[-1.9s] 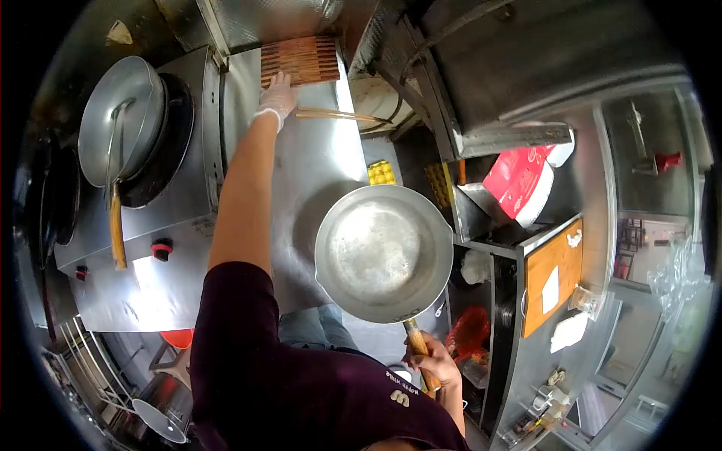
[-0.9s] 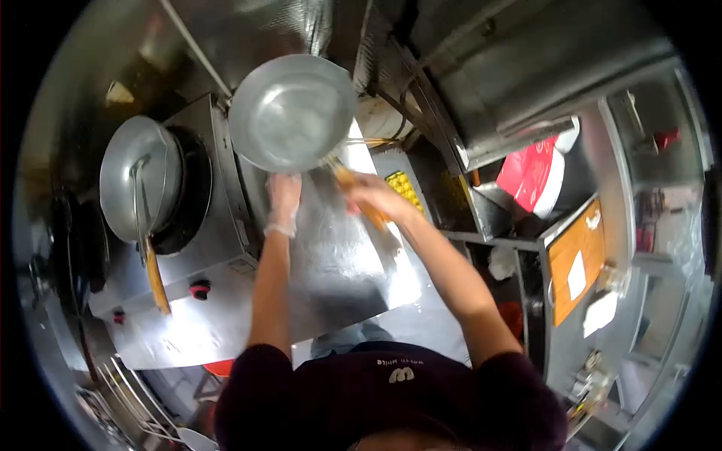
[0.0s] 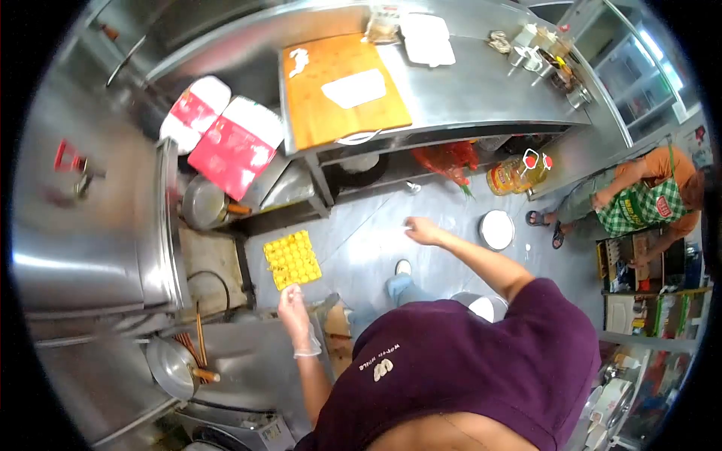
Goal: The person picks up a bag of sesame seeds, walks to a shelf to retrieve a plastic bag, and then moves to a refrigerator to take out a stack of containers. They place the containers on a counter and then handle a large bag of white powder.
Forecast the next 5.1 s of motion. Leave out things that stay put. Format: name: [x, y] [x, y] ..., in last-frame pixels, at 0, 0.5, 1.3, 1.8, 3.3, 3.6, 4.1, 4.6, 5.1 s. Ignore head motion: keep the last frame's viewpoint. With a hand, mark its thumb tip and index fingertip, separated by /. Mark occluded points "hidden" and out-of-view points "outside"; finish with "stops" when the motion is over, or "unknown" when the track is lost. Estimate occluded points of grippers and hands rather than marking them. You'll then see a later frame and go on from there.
clear bag of sesame seeds: [382, 23] [382, 23] [385, 26] [407, 11] [589, 227] [604, 225] [628, 265] [642, 288] [656, 300]
left hand: [296, 289]/[298, 287] [394, 120]/[389, 118] [384, 1]/[381, 3] outside [615, 204]/[617, 202] [628, 206]/[630, 205] [650, 256]/[651, 256] [659, 282]/[660, 282] [668, 288]/[668, 289]
right hand: [406, 233]/[405, 225] [473, 224]/[472, 224] [441, 218]/[442, 221] [462, 197]/[462, 195] [620, 225]/[620, 223] [628, 223]/[628, 221] [645, 265]/[645, 265] [659, 287]/[659, 288] [666, 302]/[666, 302]

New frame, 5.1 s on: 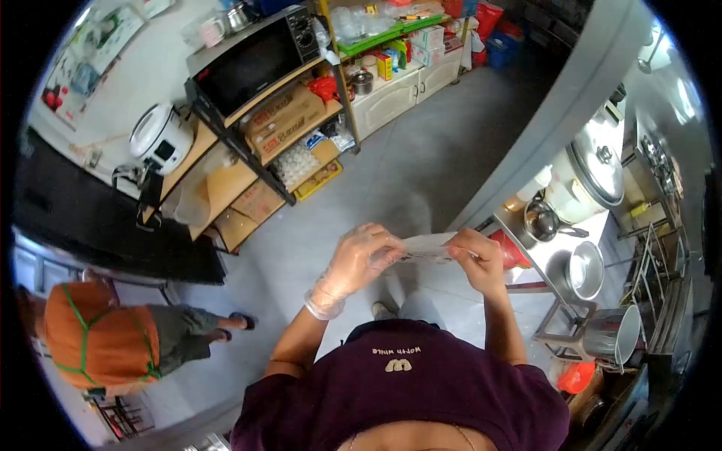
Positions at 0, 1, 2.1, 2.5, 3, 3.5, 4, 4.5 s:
clear bag of sesame seeds: [428, 247] [400, 40] [415, 6] [401, 0] [397, 4] [386, 14] stops
left hand: [395, 251]/[398, 248] [378, 36]/[378, 34] outside outside/[391, 1] [392, 2]/[387, 5] [381, 11]/[373, 15] stops
right hand: [452, 249]/[450, 247] [418, 33]/[417, 35] [422, 14]/[410, 23] outside outside outside stops

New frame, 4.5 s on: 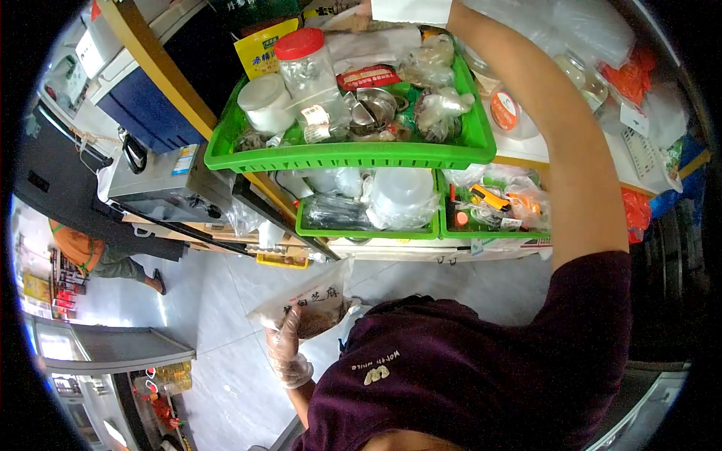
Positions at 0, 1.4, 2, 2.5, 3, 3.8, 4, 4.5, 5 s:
clear bag of sesame seeds: [312, 308] [330, 303] [558, 94] outside [379, 20] hidden hidden hidden hidden
white plastic bag: [372, 46] [376, 49] [379, 36] [382, 25] [382, 25] [382, 25] [382, 25] hidden hidden
left hand: [296, 308]/[284, 293] [313, 304]/[300, 289] [558, 34]/[528, 30] outside [398, 23]/[376, 11] [266, 330]/[269, 328] [264, 387]/[272, 385] [222, 391]/[230, 389] [189, 368]/[197, 367]
right hand: [373, 24]/[366, 1] [363, 38]/[358, 21] [652, 132]/[652, 109] [647, 184]/[646, 170] [618, 185]/[619, 168] [367, 305]/[351, 303] [259, 358]/[248, 354] [226, 344]/[223, 335] [197, 320]/[196, 315]

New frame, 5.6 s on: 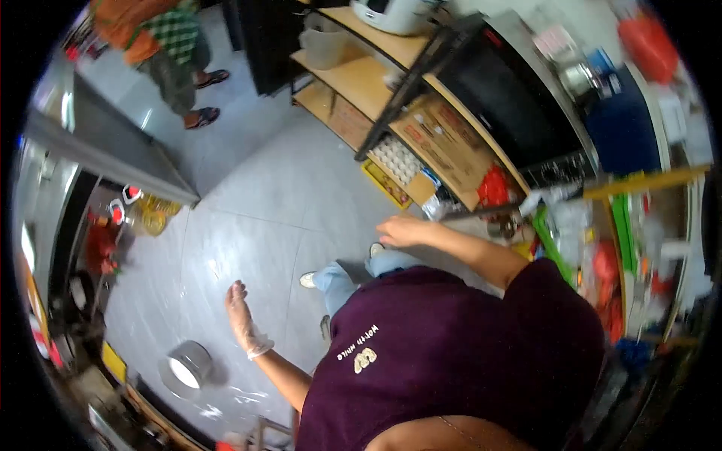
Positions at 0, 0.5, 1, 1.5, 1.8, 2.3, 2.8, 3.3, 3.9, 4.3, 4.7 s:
left hand: [235, 284]/[238, 282] [312, 235]/[306, 236] [385, 253]/[376, 251] [378, 260]/[367, 258] [364, 258]/[355, 256] [378, 265]/[371, 263] [390, 281]/[384, 280] [360, 280]/[357, 279] [287, 279]/[287, 280] [235, 270]/[237, 270] [181, 265]/[187, 267]
right hand: [383, 242]/[380, 233] [442, 254]/[444, 249] [459, 265]/[460, 262] [460, 270]/[458, 266] [459, 273]/[456, 269] [473, 272]/[471, 269] [476, 273]/[473, 272] [462, 267]/[461, 266] [420, 252]/[421, 253] [390, 235]/[393, 240] [306, 168]/[310, 169]

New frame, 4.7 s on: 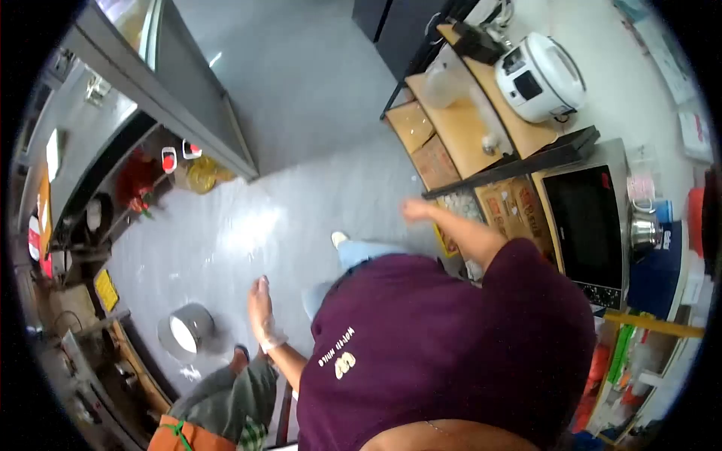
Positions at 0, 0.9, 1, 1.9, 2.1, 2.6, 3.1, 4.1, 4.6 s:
white foam clamshell container: [53, 154] [53, 154] [53, 154] [53, 154] [53, 154] [53, 154] [53, 154] [49, 190] [65, 272]
left hand: [262, 277]/[262, 277] [158, 277]/[164, 276] [153, 282]/[158, 281] [108, 287]/[117, 290] [97, 290]/[104, 292] [55, 262]/[61, 262] [42, 243]/[45, 242] [44, 189]/[49, 189] [58, 252]/[66, 252]
right hand: [403, 213]/[404, 215] [300, 248]/[304, 253] [287, 241]/[291, 246] [149, 193]/[153, 196] [138, 211]/[141, 214] [104, 218]/[108, 220] [54, 170]/[58, 167] [50, 185]/[54, 184] [68, 283]/[76, 278]

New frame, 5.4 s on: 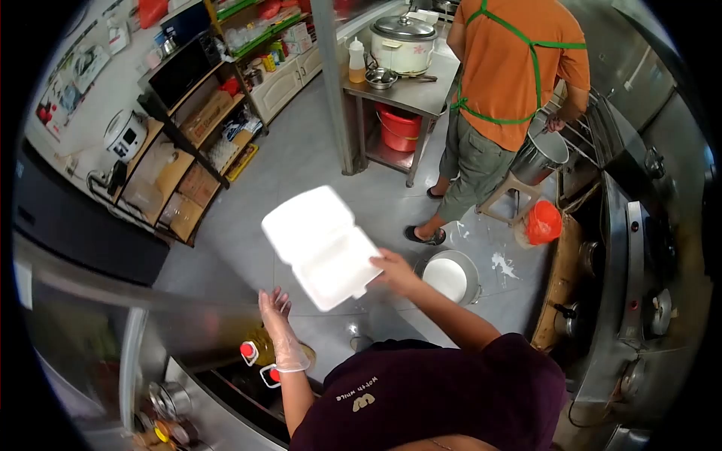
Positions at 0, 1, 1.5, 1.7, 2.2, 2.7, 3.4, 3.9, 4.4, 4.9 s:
white foam clamshell container: [323, 247] outside outside outside [430, 7] [422, 11] [424, 0] hidden hidden hidden
left hand: [264, 294]/[267, 288] [268, 107]/[270, 113] [285, 35]/[284, 41] [293, 10]/[285, 19] outside/[303, 3] outside/[308, 3] [310, 8]/[306, 10] [301, 13]/[307, 14] [246, 62]/[255, 65] [175, 118]/[183, 118]
right hand: [372, 258]/[365, 254] [431, 17]/[428, 19] [443, 7]/[442, 10] [443, 6]/[443, 8] [436, 14]/[440, 16] [426, 15]/[428, 20] outside outside [260, 53]/[255, 58] [189, 105]/[188, 110]

